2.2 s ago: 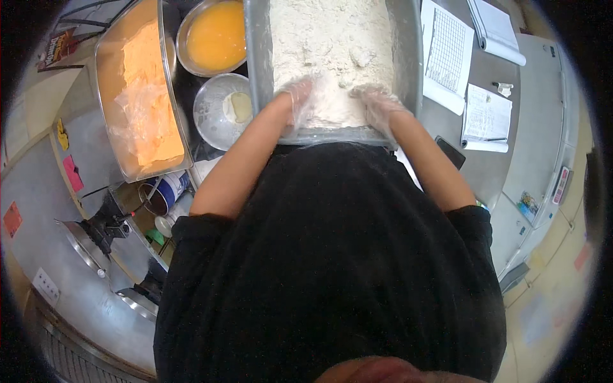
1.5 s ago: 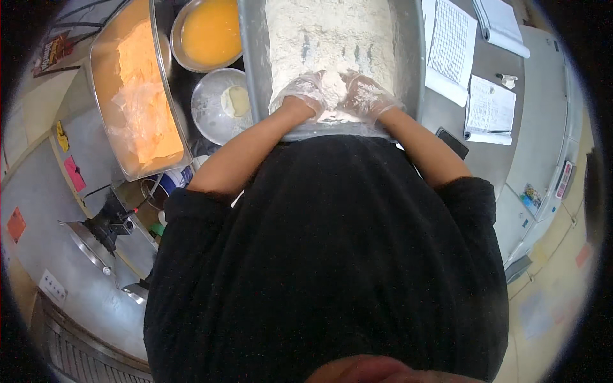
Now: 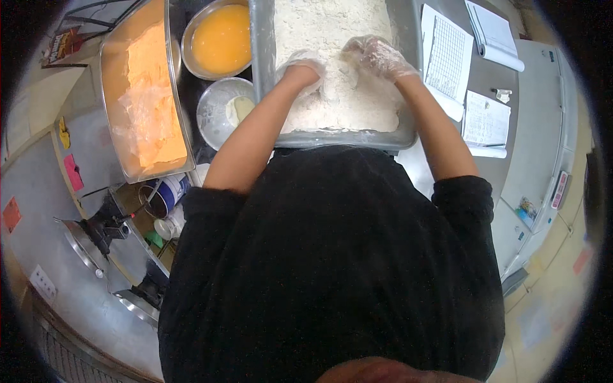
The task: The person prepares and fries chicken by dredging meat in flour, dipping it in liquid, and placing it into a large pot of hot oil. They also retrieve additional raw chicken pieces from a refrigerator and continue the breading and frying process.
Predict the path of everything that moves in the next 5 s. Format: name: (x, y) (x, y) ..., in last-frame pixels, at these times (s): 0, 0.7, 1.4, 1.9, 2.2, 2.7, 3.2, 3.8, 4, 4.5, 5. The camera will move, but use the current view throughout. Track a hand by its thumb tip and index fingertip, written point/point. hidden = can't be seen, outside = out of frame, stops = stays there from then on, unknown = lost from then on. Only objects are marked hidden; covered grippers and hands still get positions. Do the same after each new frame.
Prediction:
flour-coated chicken piece: (322, 82) (323, 87) (324, 69) (169, 242) (143, 330) (104, 288) (89, 268) (89, 262) hidden hidden hidden
flour-coated chicken piece: (352, 56) (363, 75) (367, 59) (202, 184) (125, 301) (90, 265) (79, 250) (82, 252) hidden hidden hidden
left hand: (323, 70)/(319, 68) (321, 78)/(316, 69) (335, 75)/(330, 68) (173, 259)/(153, 241) (134, 325)/(126, 321) (98, 322)/(99, 320) (90, 272)/(91, 273) (80, 270)/(82, 270) (75, 278)/(75, 279) (71, 279)/(69, 275) (150, 234)/(151, 222)
right hand: (351, 53)/(351, 50) (363, 73)/(367, 69) (371, 61)/(371, 54) (209, 186)/(197, 160) (119, 302)/(112, 292) (78, 299)/(78, 297) (81, 252)/(78, 250) (72, 256)/(71, 253) (68, 266)/(67, 265) (64, 282)/(65, 278) (156, 280)/(146, 249)

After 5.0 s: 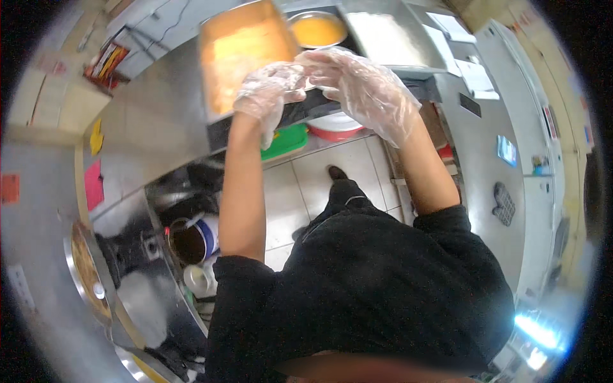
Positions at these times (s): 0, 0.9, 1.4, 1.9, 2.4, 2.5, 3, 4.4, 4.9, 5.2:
left hand: (293, 81)/(296, 75) (378, 22)/(368, 24) (393, 19)/(402, 32) (377, 40)/(379, 43) (365, 147)/(342, 129) (328, 200)/(303, 194) (331, 316)/(338, 316) (423, 342)/(411, 341) (472, 283)/(465, 278) (494, 221)/(496, 216)
right hand: (341, 55)/(313, 57) (436, 72)/(430, 75) (406, 42)/(402, 44) (407, 25)/(409, 22) (326, 145)/(319, 161) (303, 194)/(303, 213) (179, 241)/(182, 240) (400, 335)/(397, 335) (467, 298)/(471, 293) (431, 282)/(435, 280)

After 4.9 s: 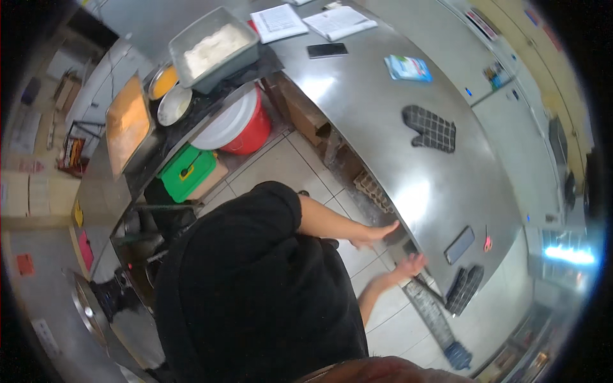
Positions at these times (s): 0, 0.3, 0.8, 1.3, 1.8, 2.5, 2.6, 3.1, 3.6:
clear plastic glove: (125, 144) (125, 144) (125, 144) (137, 86) (336, 196) (407, 348) (413, 361) outside outside
left hand: (402, 238)/(402, 234) (356, 145)/(371, 138) (138, 132)/(132, 133) (137, 87)/(135, 92) (334, 207)/(350, 188) (400, 362)/(407, 360) (399, 373)/(404, 372) outside outside
right hand: (399, 260)/(412, 251) (369, 253)/(375, 249) (345, 181)/(348, 180) (286, 138)/(292, 129) (347, 214)/(349, 206) (381, 358)/(392, 356) (396, 366)/(402, 363) outside outside

